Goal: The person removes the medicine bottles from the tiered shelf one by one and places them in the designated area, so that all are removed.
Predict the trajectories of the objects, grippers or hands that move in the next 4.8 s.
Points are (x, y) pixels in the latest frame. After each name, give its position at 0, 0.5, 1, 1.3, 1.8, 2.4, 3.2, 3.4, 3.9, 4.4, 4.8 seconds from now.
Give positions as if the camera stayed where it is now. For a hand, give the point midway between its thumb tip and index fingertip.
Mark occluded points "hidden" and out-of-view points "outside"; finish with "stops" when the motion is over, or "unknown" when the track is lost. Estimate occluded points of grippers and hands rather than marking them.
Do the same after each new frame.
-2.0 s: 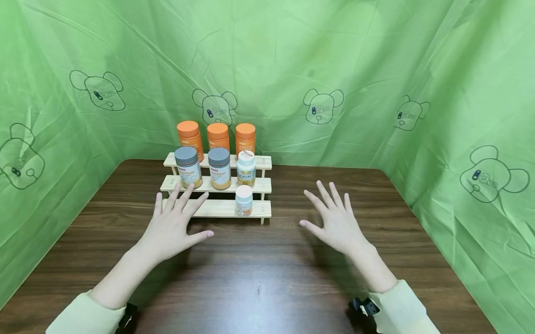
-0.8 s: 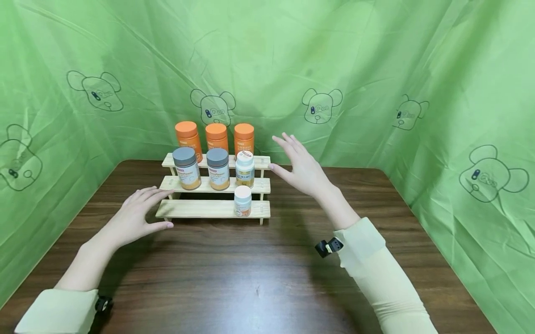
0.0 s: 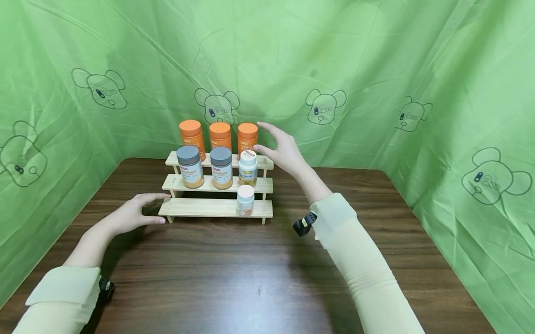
orange medicine bottle: (247, 139) (247, 139) (247, 140) (247, 139) (251, 138) (264, 141) (282, 147) (287, 149) (296, 156) (297, 163) (296, 167)
right hand: (253, 134) (249, 133) (244, 129) (243, 129) (249, 127) (262, 124) (282, 131) (288, 134) (297, 144) (299, 153) (298, 157)

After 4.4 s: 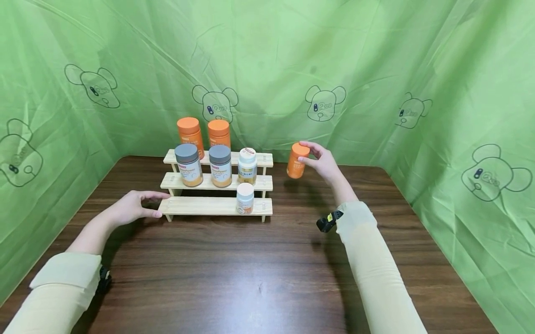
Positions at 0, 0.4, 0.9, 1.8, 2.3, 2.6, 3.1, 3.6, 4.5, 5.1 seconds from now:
right hand: (299, 150) (298, 155) (297, 160) (302, 155) (301, 143) (296, 135) (282, 124) (261, 117) (231, 118) (219, 122)

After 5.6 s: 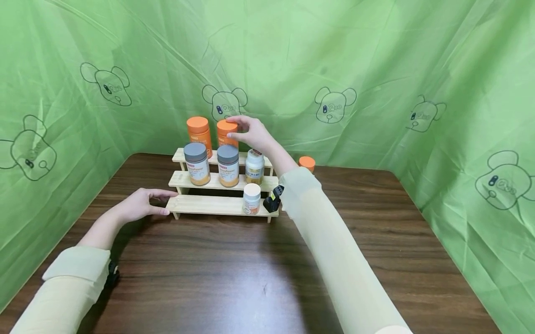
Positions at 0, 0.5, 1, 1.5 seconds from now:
orange medicine bottle: (227, 136) (228, 137) (233, 134) (242, 127)
right hand: (223, 126) (224, 127) (229, 121) (239, 112)

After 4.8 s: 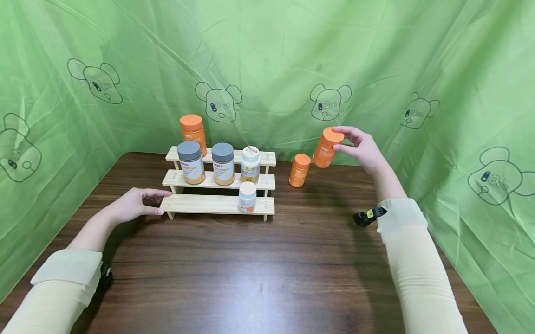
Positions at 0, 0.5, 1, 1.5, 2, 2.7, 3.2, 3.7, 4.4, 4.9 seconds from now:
orange medicine bottle: (328, 148) (323, 158) (322, 166) (321, 171) stops
right hand: (334, 137) (330, 149) (329, 158) (327, 163) (325, 164) (327, 163) (331, 157) (334, 150) (326, 137) (315, 131)

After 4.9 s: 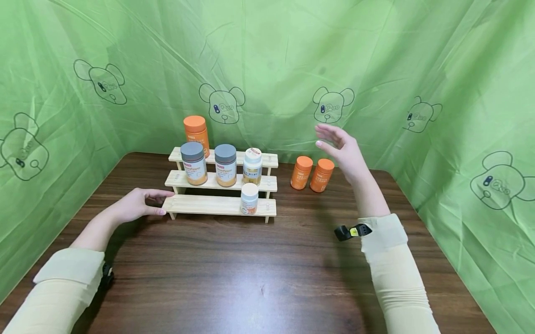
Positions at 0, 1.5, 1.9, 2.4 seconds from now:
right hand: (317, 133) (251, 115) (232, 112) (212, 113)

